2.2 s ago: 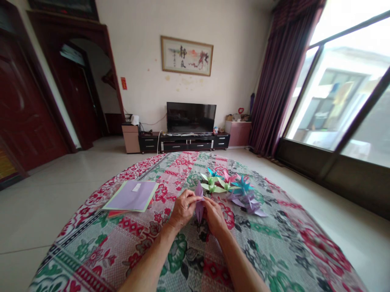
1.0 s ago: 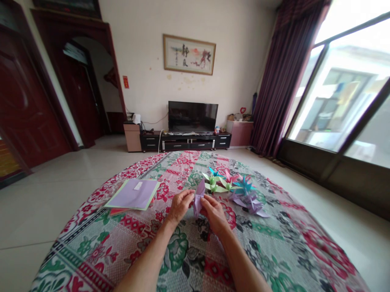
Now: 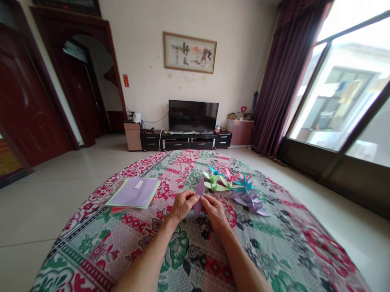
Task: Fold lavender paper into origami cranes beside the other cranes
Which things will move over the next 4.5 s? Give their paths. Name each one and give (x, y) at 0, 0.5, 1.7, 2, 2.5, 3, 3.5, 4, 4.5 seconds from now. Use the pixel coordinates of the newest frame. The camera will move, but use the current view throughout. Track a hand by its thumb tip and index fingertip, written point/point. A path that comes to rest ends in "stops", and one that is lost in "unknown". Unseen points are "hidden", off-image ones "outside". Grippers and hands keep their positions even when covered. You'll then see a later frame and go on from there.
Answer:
left hand: (199, 196)/(198, 200) (199, 197)/(196, 201) (197, 196)/(199, 196) (198, 194)/(200, 192) (198, 196)/(199, 193) (195, 195)/(198, 197) (196, 196)/(199, 197) (196, 196)/(199, 191) (197, 197)/(199, 191)

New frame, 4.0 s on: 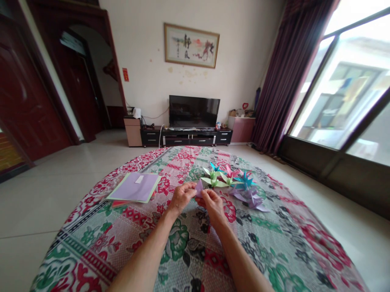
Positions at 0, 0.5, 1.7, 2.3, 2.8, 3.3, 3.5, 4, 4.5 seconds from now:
left hand: (196, 191)/(199, 187) (197, 192)/(199, 186) (199, 193)/(197, 195) (198, 193)/(196, 196) (198, 192)/(197, 196) (199, 194)/(196, 197) (200, 194)/(196, 197) (200, 196)/(198, 198) (199, 191)/(199, 191)

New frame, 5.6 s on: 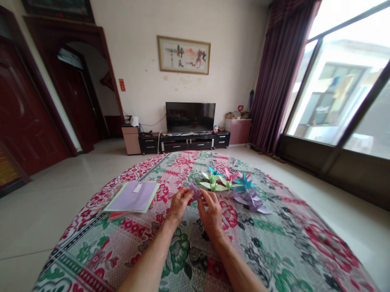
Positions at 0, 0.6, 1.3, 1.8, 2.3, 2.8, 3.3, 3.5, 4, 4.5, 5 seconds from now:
left hand: (194, 191)/(193, 194) (196, 194)/(197, 195) (196, 194)/(197, 196) (198, 196)/(199, 196) (198, 200)/(201, 197) (197, 198)/(201, 196) (198, 199)/(201, 198) (197, 199)/(201, 199) (196, 201)/(200, 192) stops
right hand: (200, 199)/(198, 190) (202, 199)/(201, 193) (203, 199)/(201, 194) (200, 198)/(200, 197) (201, 200)/(199, 198) (201, 199)/(198, 197) (202, 198)/(199, 198) stops

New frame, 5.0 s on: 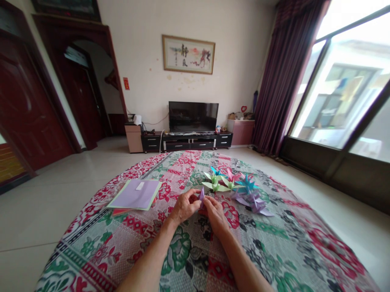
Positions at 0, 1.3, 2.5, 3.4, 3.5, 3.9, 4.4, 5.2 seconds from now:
lavender origami paper crane: (202, 197) (201, 196) (194, 198) (194, 199) (194, 199) (195, 197) (194, 199) (192, 205)
left hand: (200, 202)/(203, 195) (198, 199)/(200, 199) (191, 191)/(190, 192) (192, 198)/(189, 197) (192, 198)/(189, 197) (192, 197)/(193, 194) (192, 192)/(195, 192) (195, 194)/(194, 199)
right hand: (203, 198)/(199, 199) (201, 199)/(200, 196) (197, 203)/(195, 205) (202, 202)/(201, 200) (202, 202)/(201, 200) (197, 203)/(198, 204) (195, 205)/(193, 203) (194, 202)/(193, 207)

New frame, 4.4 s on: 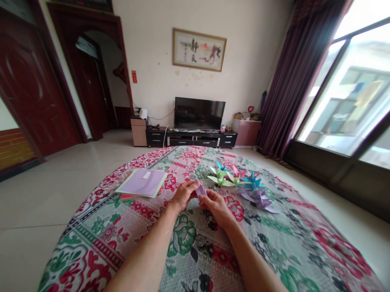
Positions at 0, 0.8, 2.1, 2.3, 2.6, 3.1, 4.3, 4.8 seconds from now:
left hand: (199, 183)/(201, 183) (202, 185)/(200, 190) (203, 184)/(202, 188) (203, 182)/(202, 184) (203, 183)/(201, 189) (205, 189)/(206, 187) stops
right hand: (201, 195)/(199, 194) (201, 192)/(199, 197) (201, 193)/(200, 197) (203, 192)/(203, 195) (206, 190)/(207, 191) (207, 190)/(206, 188) (206, 190)/(206, 185) (209, 187)/(205, 188)

